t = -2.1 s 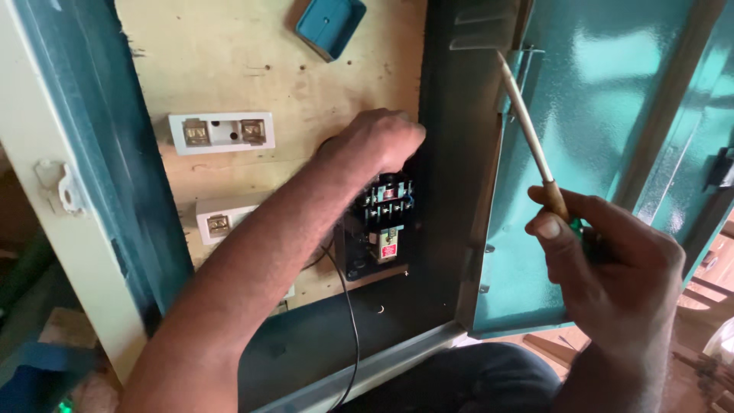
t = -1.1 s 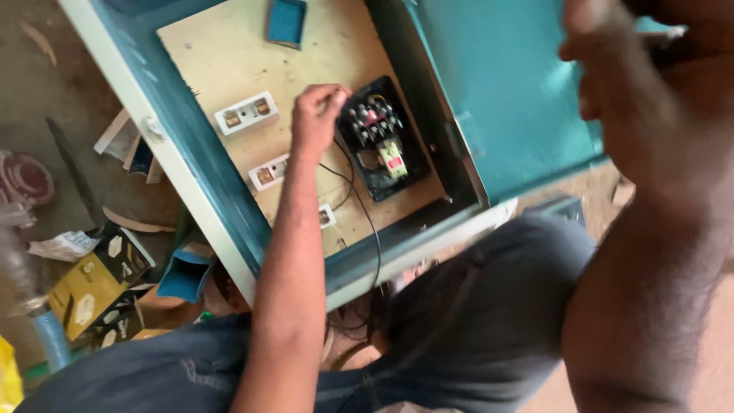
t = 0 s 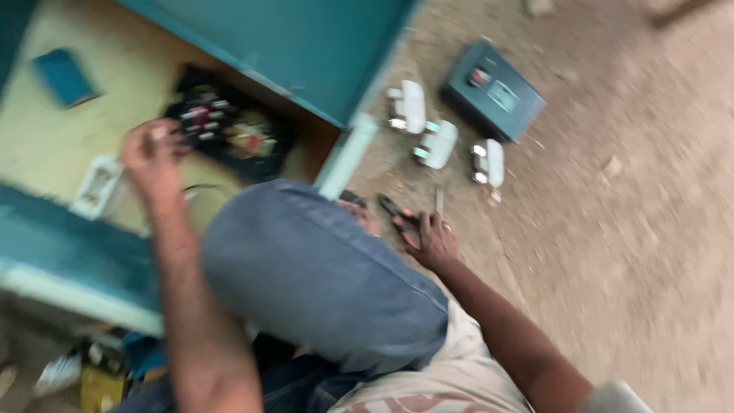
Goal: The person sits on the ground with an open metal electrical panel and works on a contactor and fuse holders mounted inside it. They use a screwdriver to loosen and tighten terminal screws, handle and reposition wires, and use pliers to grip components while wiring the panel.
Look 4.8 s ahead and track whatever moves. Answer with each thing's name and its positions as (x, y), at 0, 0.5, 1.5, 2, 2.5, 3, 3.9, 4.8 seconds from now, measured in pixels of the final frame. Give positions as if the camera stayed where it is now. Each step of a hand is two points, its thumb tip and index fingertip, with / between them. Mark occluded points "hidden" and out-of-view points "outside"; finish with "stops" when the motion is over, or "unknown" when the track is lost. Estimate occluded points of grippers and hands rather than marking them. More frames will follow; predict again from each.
red and black pliers: (400, 219) (470, 177) (187, 43) (180, 50) (176, 43) (171, 46) (179, 50) (133, 6)
black wire: (197, 187) (223, 164) (140, 82) (149, 71) (194, 138) (149, 68) (183, 140) (150, 80)
left hand: (162, 122)/(163, 118) (151, 99)/(160, 99) (120, 74)/(141, 73) (143, 60)/(150, 65) (145, 57)/(151, 62) (137, 65)/(150, 59) (141, 67)/(145, 74) (148, 73)/(149, 74)
right hand: (407, 237)/(422, 220) (447, 187)/(452, 170) (202, 81)/(195, 60) (200, 86)/(188, 66) (191, 72)/(187, 48) (179, 75)/(187, 61) (184, 78)/(194, 55) (144, 41)/(146, 32)

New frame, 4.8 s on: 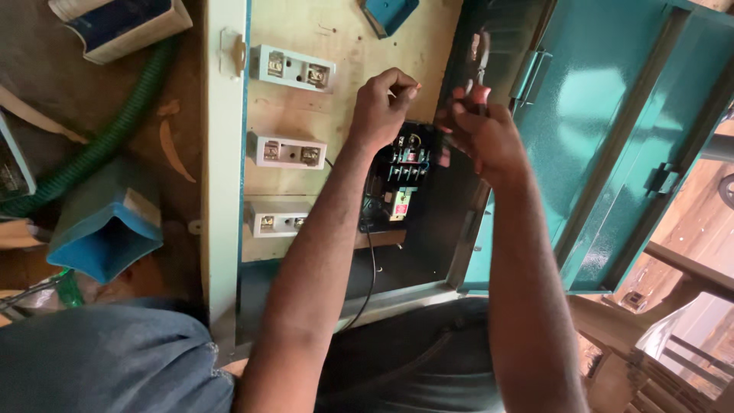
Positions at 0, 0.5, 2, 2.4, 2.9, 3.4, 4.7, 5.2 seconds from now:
red and black pliers: (476, 87) (481, 84) (485, 149) (482, 148) (478, 182) (503, 152) (551, 209) (542, 209)
black wire: (407, 89) (399, 94) (424, 115) (430, 124) (364, 118) (366, 115) (341, 177) (339, 178)
left hand: (414, 89)/(413, 88) (406, 90)/(403, 93) (422, 115)/(424, 113) (429, 128)/(431, 124) (435, 130)/(436, 125) (432, 127)/(434, 125) (412, 113)/(409, 115) (403, 111)/(401, 116)
right hand: (459, 105)/(456, 96) (477, 94)/(465, 87) (490, 172)/(494, 122) (484, 166)/(487, 123) (477, 173)/(463, 187) (520, 175)/(499, 131) (524, 226)/(556, 171) (518, 229)/(547, 175)

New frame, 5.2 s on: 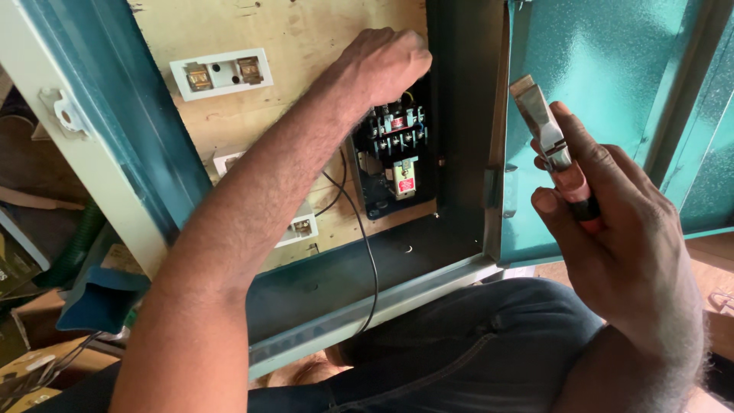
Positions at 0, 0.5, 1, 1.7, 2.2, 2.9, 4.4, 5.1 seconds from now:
red and black pliers: (561, 164) (553, 166) (553, 172) (549, 172) (546, 174) (540, 175) (623, 170) (660, 329)
black wire: (343, 161) (328, 75) (327, 74) (342, 155) (341, 153) (339, 151) (327, 73) (335, 148)
left hand: (394, 60)/(392, 67) (406, 73)/(403, 75) (404, 69)/(402, 72) (399, 68)/(396, 71) (391, 74)/(386, 81) (392, 77)/(392, 83) (409, 75)/(403, 79) (367, 82)/(379, 89)
right hand: (531, 196)/(558, 111) (524, 198)/(551, 110) (527, 204)/(553, 114) (525, 205)/(548, 117) (522, 207)/(544, 121) (522, 210)/(540, 123) (590, 206)/(633, 113) (623, 341)/(644, 342)

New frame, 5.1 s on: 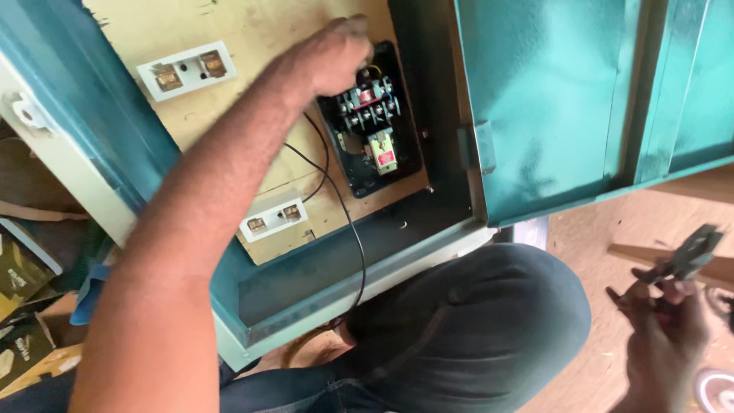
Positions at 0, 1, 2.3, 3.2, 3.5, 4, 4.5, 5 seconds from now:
green-handled screwdriver: hidden (412, 297) (437, 84) (403, 91) (423, 90) (429, 85) (418, 84) (408, 76)
red and black pliers: (671, 273) (433, 311) hidden hidden hidden hidden hidden hidden
black wire: (320, 135) hidden (303, 72) stops
left hand: (341, 66)/(354, 70) (318, 52)/(330, 52) (379, 68)/(372, 77) (384, 69)/(377, 78) (388, 60)/(382, 70) (382, 67)/(377, 73) stops
right hand: (634, 291)/(656, 289) (418, 311)/(436, 307) (466, 105)/(478, 88) (415, 106)/(446, 106) (437, 103)/(458, 104) (442, 99)/(462, 103) (433, 94)/(467, 104) (413, 96)/(446, 81)

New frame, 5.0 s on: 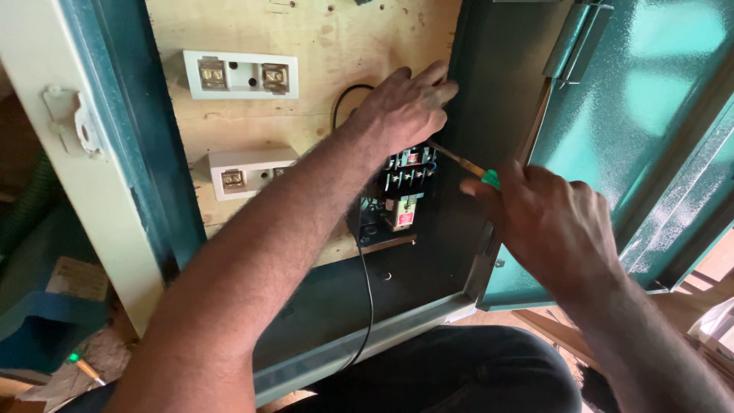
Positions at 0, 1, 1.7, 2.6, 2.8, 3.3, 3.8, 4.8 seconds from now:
green-handled screwdriver: (478, 171) (472, 167) (470, 169) (481, 160) (469, 163) (474, 164) (465, 164) (474, 154)
left hand: (420, 121)/(412, 126) (416, 121)/(405, 126) (421, 119)/(413, 123) (426, 117)/(418, 120) (427, 117)/(419, 121) (436, 106)/(436, 98) (436, 110)/(437, 101) (428, 115)/(422, 116)
right hand: (475, 189)/(509, 188) (467, 178)/(501, 179) (491, 191)/(508, 190) (488, 184)/(507, 167) (493, 178)/(503, 171) (479, 186)/(508, 183) (498, 174)/(510, 173) (481, 176)/(507, 167)

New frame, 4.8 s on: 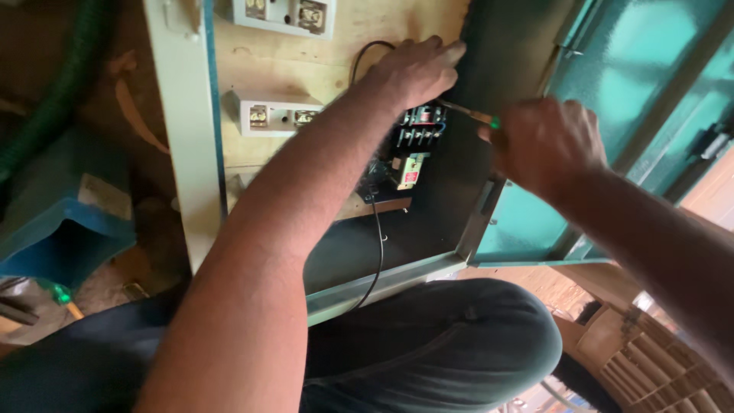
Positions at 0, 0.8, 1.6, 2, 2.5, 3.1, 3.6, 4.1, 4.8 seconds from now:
green-handled screwdriver: (482, 117) (479, 124) (553, 146) (555, 137) (551, 144) (548, 145) (550, 148) (548, 155) (548, 156)
black wire: (360, 53) (361, 52) (352, 120) (345, 150) (344, 136) (343, 120) (340, 118) (337, 131) (327, 133)
left hand: (433, 85)/(426, 86) (442, 77)/(443, 68) (431, 48)/(431, 39) (420, 64)/(426, 67) (405, 69)/(421, 57) (403, 19)/(402, 12) (395, 67)/(402, 41) (395, 54)/(393, 56) (387, 53)/(393, 46)
right hand: (486, 139)/(509, 132) (510, 142)/(513, 125) (549, 179)/(570, 178) (551, 173)/(570, 167) (548, 185)/(568, 180) (546, 185)/(562, 176) (547, 186)/(565, 179) (543, 194)/(547, 182) (537, 203)/(543, 186)

